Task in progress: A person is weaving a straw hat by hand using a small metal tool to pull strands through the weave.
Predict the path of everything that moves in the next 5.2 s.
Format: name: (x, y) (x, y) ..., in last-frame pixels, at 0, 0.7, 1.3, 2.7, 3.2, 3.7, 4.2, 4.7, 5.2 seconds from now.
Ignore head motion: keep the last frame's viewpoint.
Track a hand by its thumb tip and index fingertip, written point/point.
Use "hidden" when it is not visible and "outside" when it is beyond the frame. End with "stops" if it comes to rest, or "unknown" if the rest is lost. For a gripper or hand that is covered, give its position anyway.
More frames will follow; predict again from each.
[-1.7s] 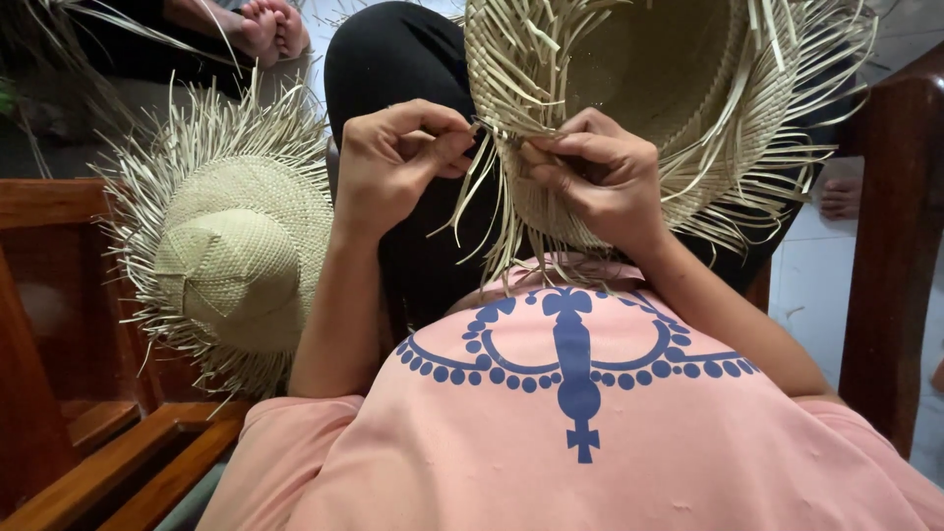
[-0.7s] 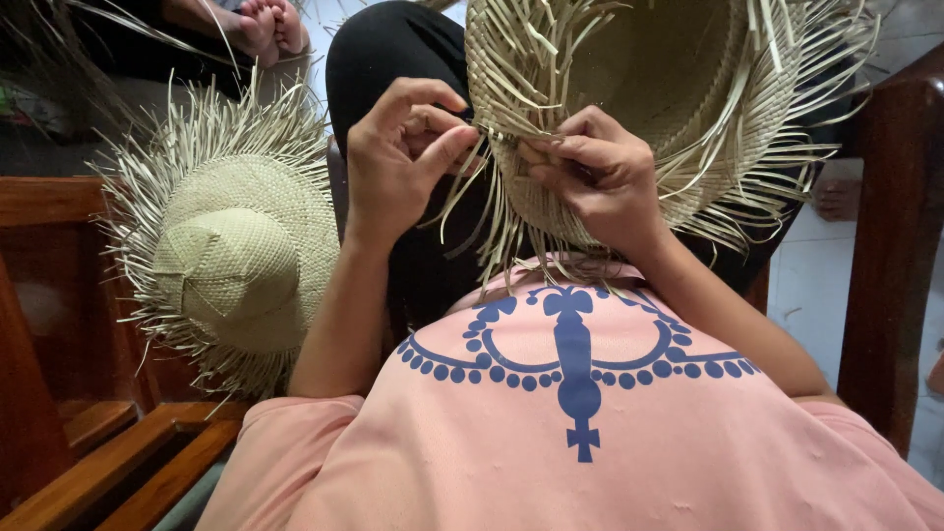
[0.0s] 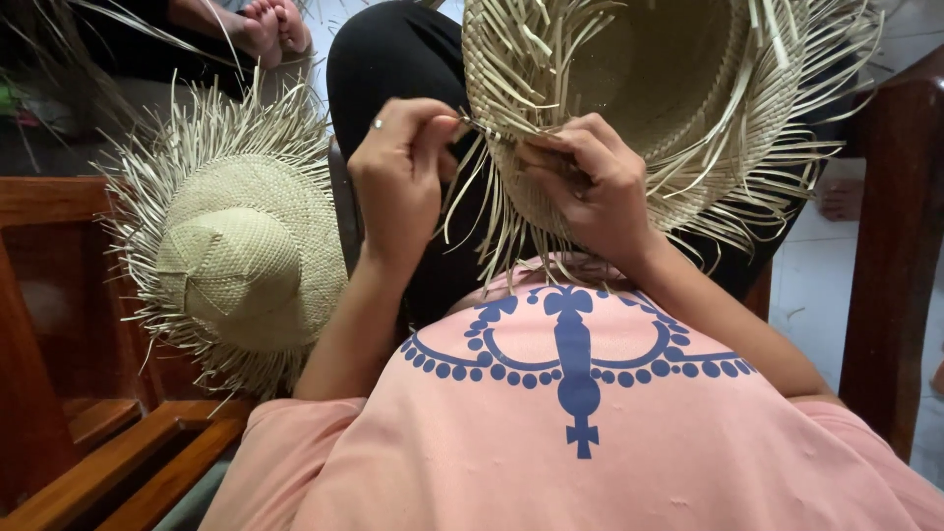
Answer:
small metal tool with wooden handle: (522, 143) (518, 150) (538, 158) (635, 152) (602, 167) (618, 150) (572, 143) (558, 142) (542, 140)
left hand: (446, 113)/(452, 124) (494, 135)/(504, 135) (487, 133)/(492, 129) (474, 125)/(483, 119) (478, 107)/(486, 99) (481, 128)/(498, 126) (488, 126)/(502, 125) (492, 130)/(495, 139) (486, 136)/(500, 131)
right hand: (527, 165)/(538, 139) (559, 178)/(520, 155) (581, 190)/(544, 165) (602, 157)/(603, 151) (592, 188)/(621, 199) (589, 161)/(614, 180) (529, 144)/(550, 156) (584, 164)/(584, 81) (562, 162)/(533, 143)

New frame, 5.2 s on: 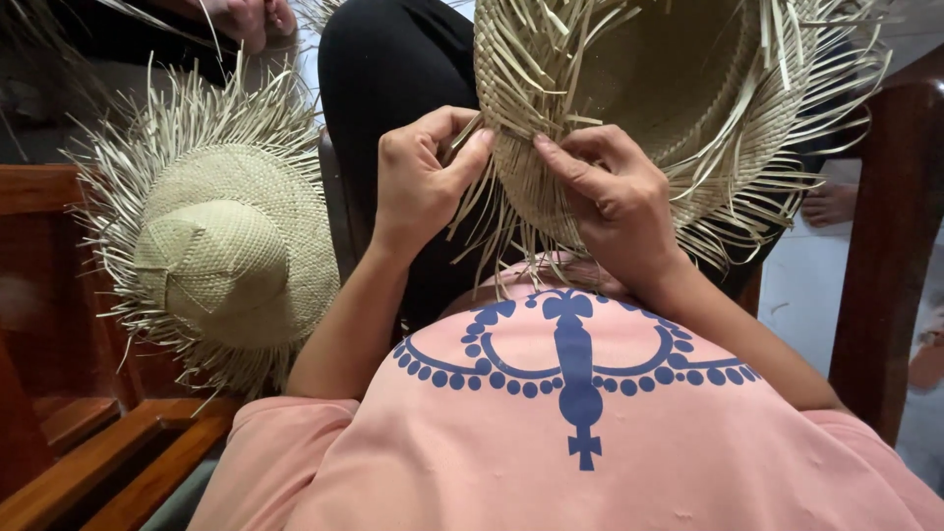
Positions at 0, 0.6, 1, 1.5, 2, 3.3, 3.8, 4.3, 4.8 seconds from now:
small metal tool with wooden handle: (543, 143) (528, 139) (526, 138) (523, 137) (516, 145) (509, 137) (505, 141) (526, 143) (525, 147)
left hand: (485, 137)/(499, 132) (483, 137)/(497, 132) (483, 134)/(497, 129) (486, 136)/(497, 134) (482, 121)/(488, 132) (480, 131)/(480, 141) (487, 151)/(484, 151) (484, 142)/(488, 143) (474, 131)/(503, 145)
right hand: (561, 166)/(534, 146) (554, 161)/(528, 145) (548, 157)/(529, 141) (546, 156)/(526, 139) (536, 167)/(525, 143) (534, 161)/(519, 135) (533, 154)/(513, 141) (544, 161)/(538, 145) (527, 167)/(529, 144)

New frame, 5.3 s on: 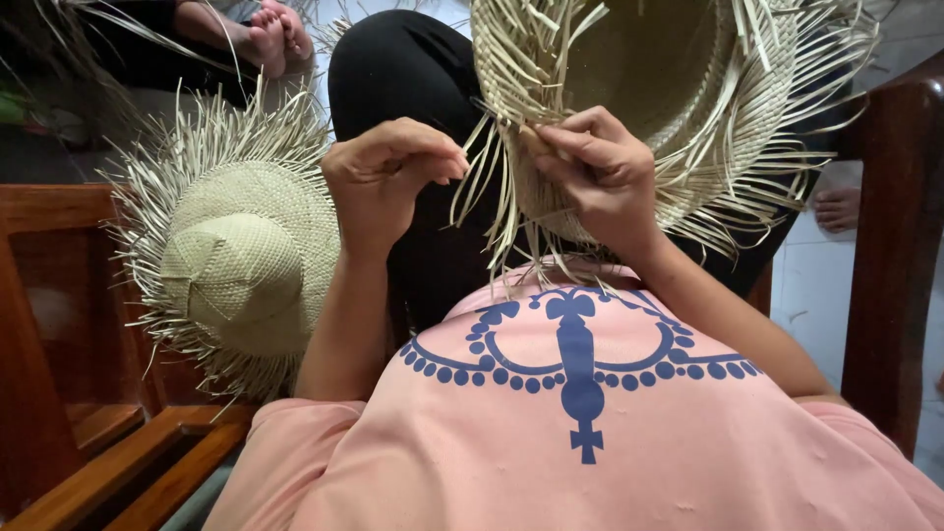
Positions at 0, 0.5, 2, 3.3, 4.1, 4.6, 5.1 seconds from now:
small metal tool with wooden handle: (531, 139) (522, 148) (528, 147) (523, 150) (527, 156) (552, 172) (562, 179)
left hand: (467, 153)/(458, 155) (478, 135)/(481, 143) (462, 148)/(467, 148) (455, 134)/(455, 166) (499, 142)/(512, 149) (498, 141)/(503, 129) (491, 135)/(502, 125)
right hand: (533, 159)/(538, 129) (527, 171)/(531, 143) (533, 171)/(540, 144) (531, 172)/(532, 144) (570, 195)/(534, 162) (586, 204)/(552, 172) (609, 204)/(572, 174)

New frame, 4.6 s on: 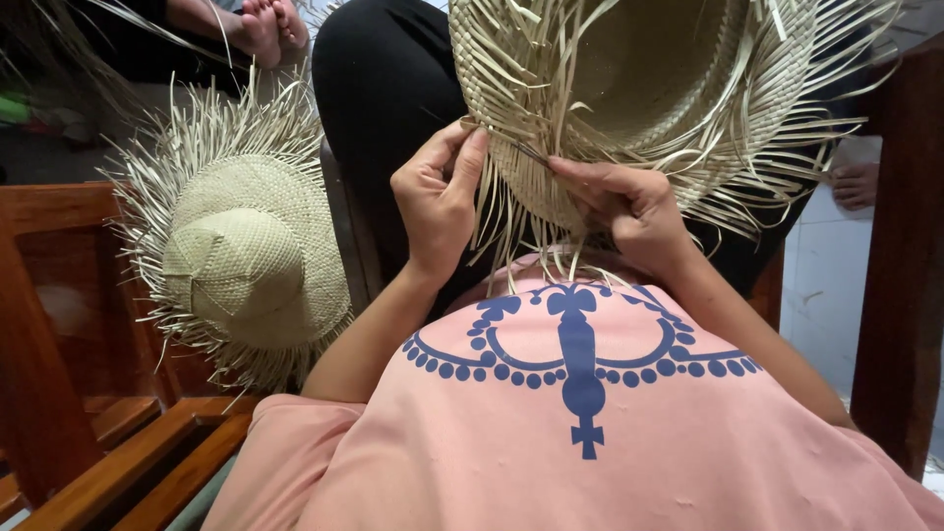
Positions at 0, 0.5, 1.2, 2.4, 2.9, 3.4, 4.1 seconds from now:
fringed woven straw hat: (634, 74) (635, 73) (634, 71) (619, 81) (620, 80) (615, 83) (611, 81)
small metal tool with wooden handle: (543, 159) (555, 165) (570, 195) (554, 120) (564, 125) (512, 130) (513, 126)
left hand: (482, 128)/(488, 115) (474, 122)/(487, 111) (493, 126)/(496, 116) (454, 89)/(461, 77) (465, 103)/(474, 105) stops
right hand: (580, 192)/(541, 160) (606, 191)/(565, 160) (563, 220)/(561, 186) (491, 136)/(498, 136) (512, 139)/(532, 124) (534, 162)/(524, 126) (541, 150)/(519, 120)

